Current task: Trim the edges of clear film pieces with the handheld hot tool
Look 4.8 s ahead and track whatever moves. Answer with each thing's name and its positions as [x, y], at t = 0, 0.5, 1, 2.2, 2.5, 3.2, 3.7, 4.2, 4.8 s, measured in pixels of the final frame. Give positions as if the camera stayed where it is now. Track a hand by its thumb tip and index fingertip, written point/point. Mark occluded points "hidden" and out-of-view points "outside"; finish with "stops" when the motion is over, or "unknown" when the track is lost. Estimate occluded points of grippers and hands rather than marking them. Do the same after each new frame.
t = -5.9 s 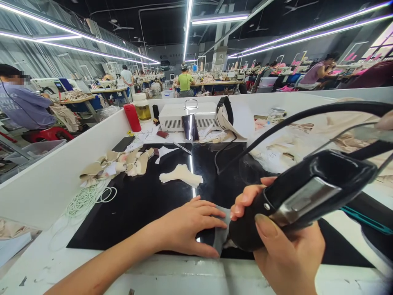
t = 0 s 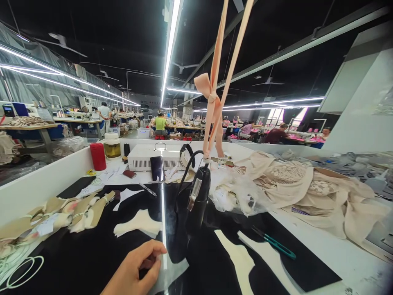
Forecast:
clear film piece: [167, 270] [151, 275] [145, 265] [142, 224] [142, 223] hidden hidden hidden hidden
left hand: [164, 260]/[166, 259] [159, 257]/[160, 247] [152, 247]/[155, 237] [132, 224]/[140, 215] [131, 224]/[138, 216] [167, 261]/[172, 261] outside outside/[235, 287] outside/[234, 283]

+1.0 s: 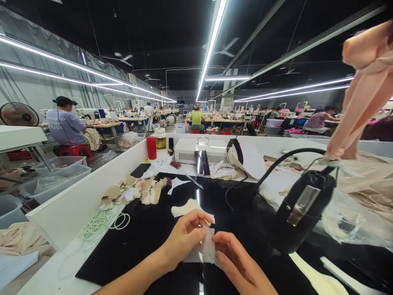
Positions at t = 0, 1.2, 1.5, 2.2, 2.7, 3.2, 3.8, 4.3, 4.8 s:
clear film piece: [204, 247] [191, 209] [192, 209] hidden hidden hidden hidden hidden hidden
clear film piece: hidden hidden hidden [322, 289] [322, 289] [322, 289] [322, 289] [322, 291] [330, 266]
left hand: [211, 234]/[212, 226] [183, 207]/[189, 201] [182, 207]/[187, 202] [226, 253]/[229, 255] outside outside outside outside outside
right hand: [216, 249]/[209, 245] [200, 209]/[198, 214] [201, 216]/[195, 209] outside outside outside [335, 289]/outside outside [329, 249]/[332, 264]

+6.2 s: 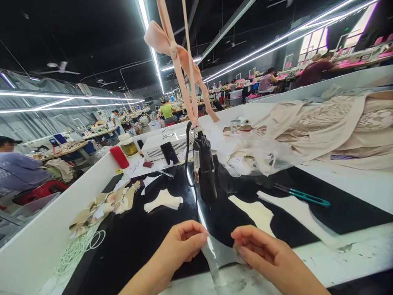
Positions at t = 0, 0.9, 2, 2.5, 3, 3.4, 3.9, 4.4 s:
clear film piece: [219, 253] [206, 260] [207, 239] [203, 235] stops
clear film piece: hidden hidden hidden [287, 207] [287, 207] [285, 203] [296, 200] [309, 197]
left hand: [213, 233]/[205, 240] [202, 238]/[192, 243] [193, 241]/[201, 236] [193, 242]/[201, 234] [193, 242]/[198, 233] [191, 241]/[198, 234] stops

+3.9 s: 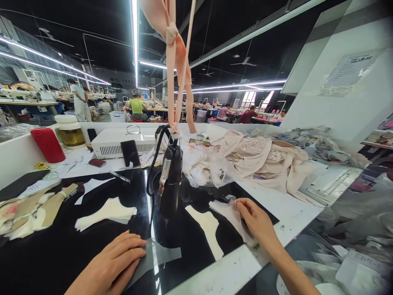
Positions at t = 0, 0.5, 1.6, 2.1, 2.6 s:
clear film piece: [234, 210] [241, 207] [252, 206] [245, 222] [196, 280]
left hand: [137, 263]/[147, 253] [134, 263]/[144, 251] [235, 235]/[233, 226] [235, 222]/[237, 233] [207, 271]/[190, 268]
right hand: [236, 202]/[233, 207] [245, 196]/[244, 200] [259, 195]/[251, 201] [249, 215]/[239, 223] [202, 266]/[194, 276]

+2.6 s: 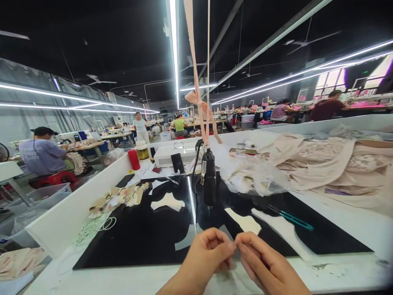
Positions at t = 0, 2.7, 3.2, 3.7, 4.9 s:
clear film piece: [231, 250] outside [202, 280] [201, 252] [201, 243]
left hand: [238, 243]/[229, 250] [204, 288]/outside [195, 256]/[189, 257] [202, 236]/[195, 245] [194, 243]/[192, 248]
right hand: [236, 242]/[233, 257] [221, 277]/[202, 294] unknown

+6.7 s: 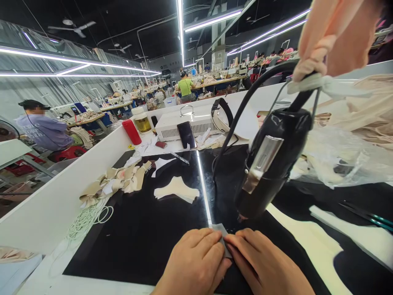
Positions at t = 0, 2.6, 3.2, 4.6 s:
black handheld hot tool: [271, 162] [271, 162] [261, 176] [247, 177]
clear film piece: [221, 238] [234, 250] stops
left hand: [230, 260]/[226, 250] [249, 279]/[229, 254] [256, 281]/[230, 252] [247, 281]/[230, 250]

